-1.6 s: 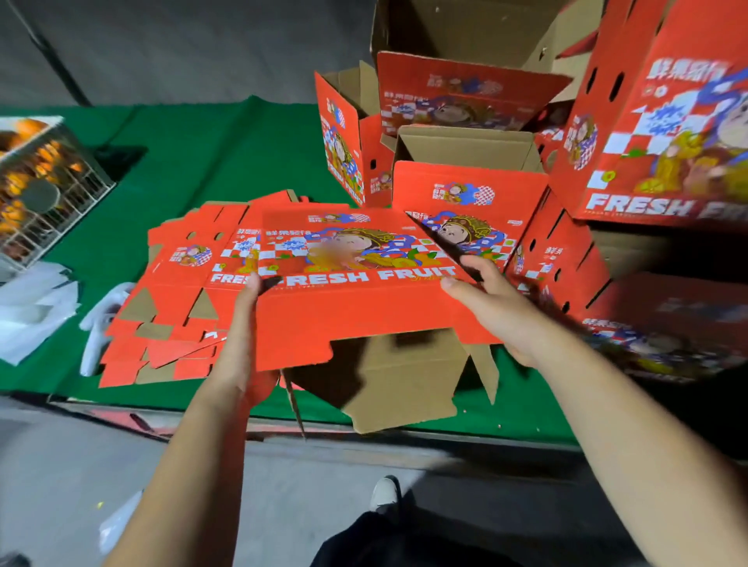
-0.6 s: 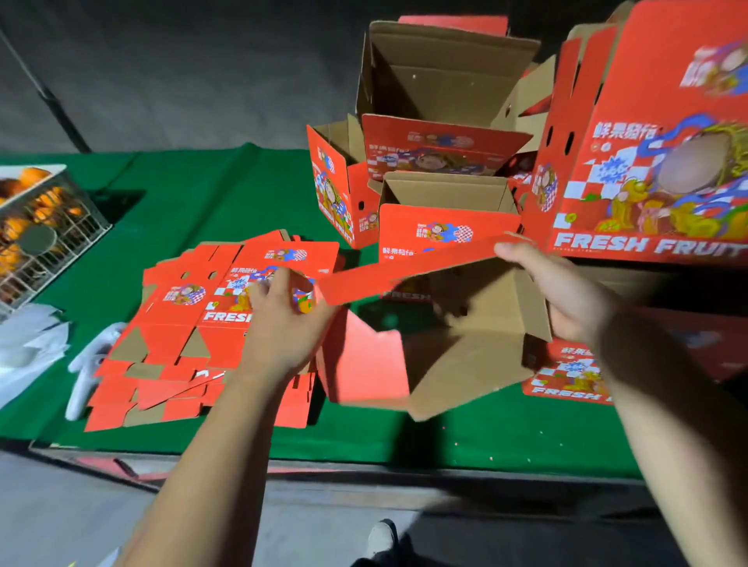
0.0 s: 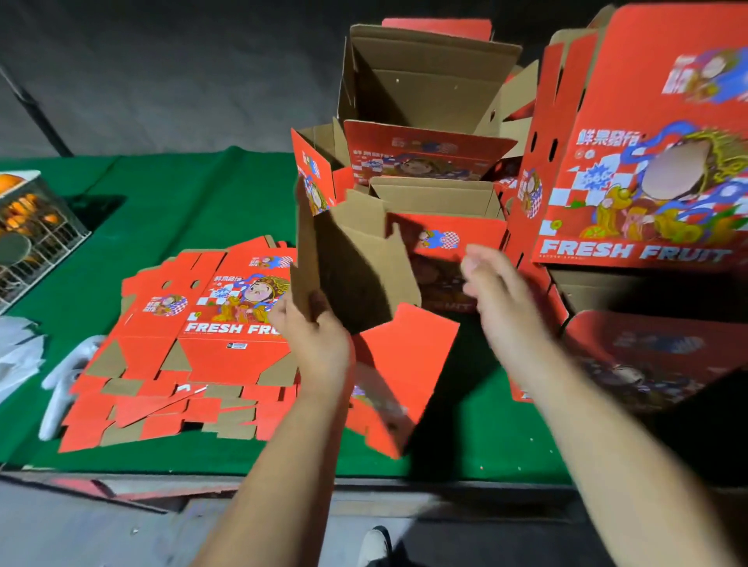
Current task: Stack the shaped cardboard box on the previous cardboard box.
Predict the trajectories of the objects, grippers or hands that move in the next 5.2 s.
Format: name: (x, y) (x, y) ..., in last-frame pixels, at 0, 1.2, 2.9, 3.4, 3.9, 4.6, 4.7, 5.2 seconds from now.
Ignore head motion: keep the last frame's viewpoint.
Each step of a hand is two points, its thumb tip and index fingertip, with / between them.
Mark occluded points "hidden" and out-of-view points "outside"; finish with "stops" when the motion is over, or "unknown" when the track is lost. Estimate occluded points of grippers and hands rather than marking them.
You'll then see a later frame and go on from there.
red fresh fruit cardboard box: (368, 321) (393, 291) (388, 301) (381, 298) (340, 200) (415, 118) (430, 117) (442, 122)
left hand: (318, 309)/(309, 282) (321, 265)/(322, 286) (364, 273)/(343, 238) (289, 246)/(290, 235) (243, 202)/(251, 143) (359, 180)/(322, 113) (366, 170)/(331, 108) (381, 189)/(355, 123)
right hand: (465, 263)/(460, 246) (491, 254)/(485, 216) (407, 275)/(445, 239) unknown

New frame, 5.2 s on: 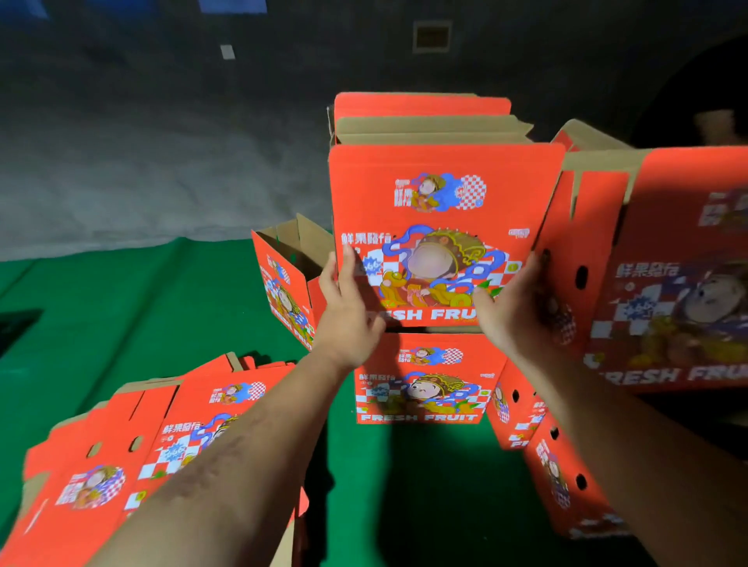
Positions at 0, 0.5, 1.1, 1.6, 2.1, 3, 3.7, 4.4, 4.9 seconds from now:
red fresh fruit cardboard box: (438, 240) (447, 246) (457, 260) (461, 264) (449, 245) (452, 246) (439, 250) (444, 270) (437, 272)
left hand: (375, 314)/(341, 248) (382, 350)/(344, 278) (379, 372)/(375, 349) (377, 371)/(357, 343) (402, 367)/(394, 329) (351, 345)/(359, 345) (310, 346)/(315, 350) (318, 358)/(300, 351) (340, 372)/(307, 317)
right hand: (478, 289)/(534, 256) (472, 310)/(536, 290) (416, 378)/(440, 330) (443, 327)/(497, 272) (429, 289)/(470, 218) (472, 286)/(529, 263) (469, 284)/(514, 248) (477, 326)/(513, 288) (469, 340)/(491, 304)

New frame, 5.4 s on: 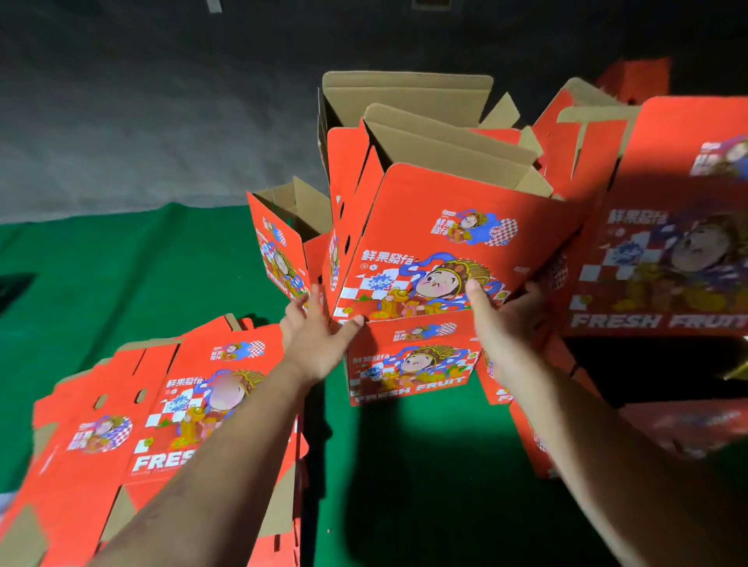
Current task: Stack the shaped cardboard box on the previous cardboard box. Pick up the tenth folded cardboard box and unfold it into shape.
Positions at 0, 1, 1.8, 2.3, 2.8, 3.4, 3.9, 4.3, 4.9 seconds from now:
red fresh fruit cardboard box: (152, 438) (220, 452) (254, 450) (291, 496) (276, 481) (314, 520) (317, 526) (383, 541) (412, 441)
left hand: (358, 314)/(316, 285) (176, 541)/(142, 525) outside outside/(199, 564) outside outside outside outside (278, 475)/(244, 467)
right hand: (473, 284)/(521, 285) (327, 460)/(326, 456) (365, 510)/(342, 510) (397, 493)/(390, 519) (387, 551)/(388, 495) (473, 503)/(435, 475) (451, 528)/(448, 555) (575, 465)/(496, 471) (564, 421)/(593, 393)

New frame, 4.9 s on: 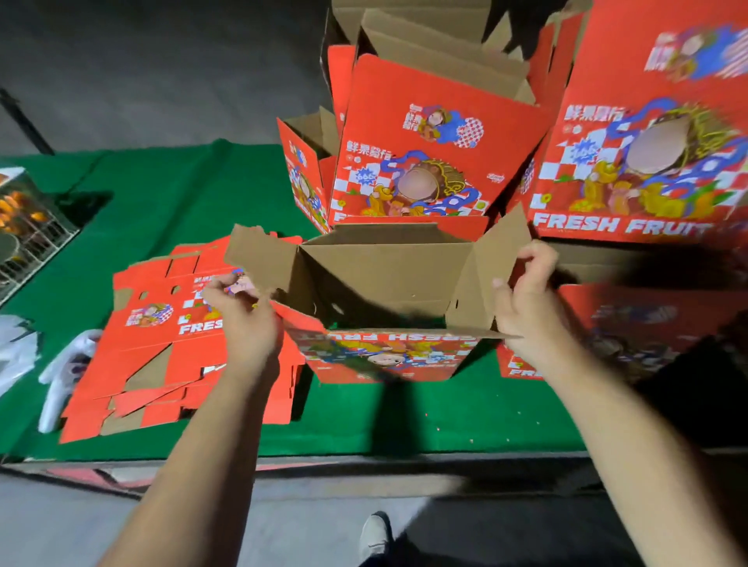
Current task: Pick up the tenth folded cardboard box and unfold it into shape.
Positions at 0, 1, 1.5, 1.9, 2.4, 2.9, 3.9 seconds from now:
red fresh fruit cardboard box: (383, 310) (375, 283) (371, 281) (380, 292) (385, 302) (394, 311) (400, 263)
left hand: (269, 294)/(243, 277) (326, 272)/(289, 230) (323, 271)/(335, 256) (354, 242)/(334, 202) (360, 276)/(338, 234) (314, 267)/(319, 266) (364, 288)/(344, 267)
right hand: (495, 284)/(516, 256) (378, 259)/(398, 207) (406, 238)/(431, 201) (435, 268)/(444, 260) (402, 276)/(443, 243) (462, 247)/(450, 266) (437, 284)/(441, 279)

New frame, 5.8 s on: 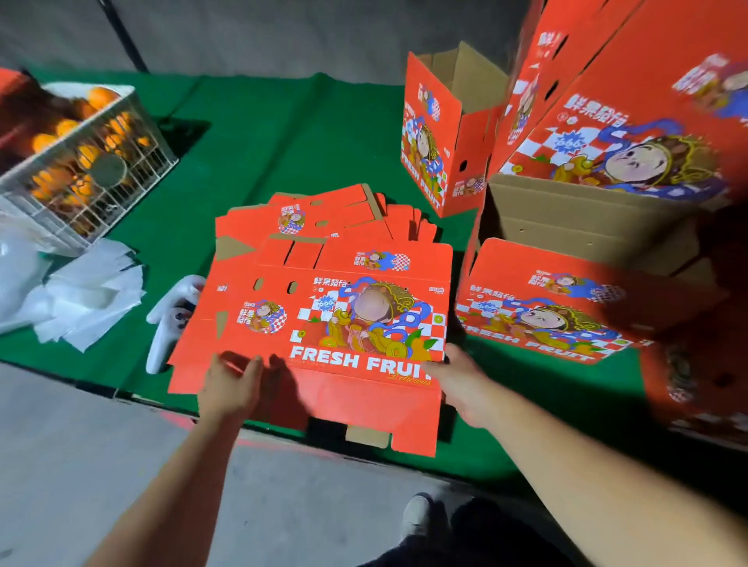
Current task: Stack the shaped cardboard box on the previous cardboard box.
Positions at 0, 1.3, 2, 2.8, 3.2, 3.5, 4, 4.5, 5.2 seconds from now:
red fresh fruit cardboard box: (333, 333) (374, 382) (521, 398) (529, 337) (545, 334) (586, 385) (582, 387) (581, 402) (599, 414)
left hand: (262, 362)/(242, 368) (259, 424)/(259, 397) (495, 487)/(494, 490) (592, 450)/(518, 378) (569, 420)/(542, 348) (422, 316)/(386, 278) (480, 385)/(467, 375) (473, 416)/(489, 407) (483, 363)/(417, 312)
right hand: (421, 364)/(421, 354) (457, 410)/(460, 347) (647, 318)/(559, 265) (609, 315)/(650, 273) (608, 346)/(591, 300) (685, 370)/(708, 361) (680, 393)/(700, 374) (722, 420)/(682, 395) outside/(731, 397)

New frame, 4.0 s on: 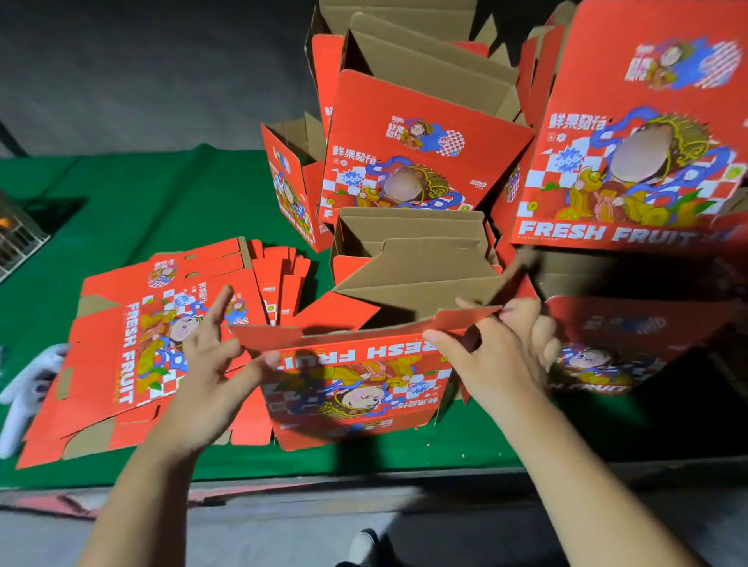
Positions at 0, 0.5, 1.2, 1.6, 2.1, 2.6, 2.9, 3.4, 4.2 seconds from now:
red fresh fruit cardboard box: (374, 351) (367, 361) (390, 370) (390, 376) (389, 376) (384, 369) (374, 378) (350, 374) (352, 366)
left hand: (271, 358)/(276, 358) (276, 388)/(290, 378) (274, 342)/(231, 317) (324, 339)/(324, 303) (321, 277)/(307, 285) (298, 252)/(341, 303) (280, 264)/(314, 309) (260, 325)/(252, 288) (317, 318)/(290, 309)
right hand: (428, 335)/(457, 323) (432, 342)/(439, 339) (484, 334)/(473, 334) (476, 343)/(477, 314) (481, 367)/(474, 357) (483, 373)/(474, 366) (475, 361)/(468, 360) (437, 345)/(466, 314) (406, 325)/(433, 288)

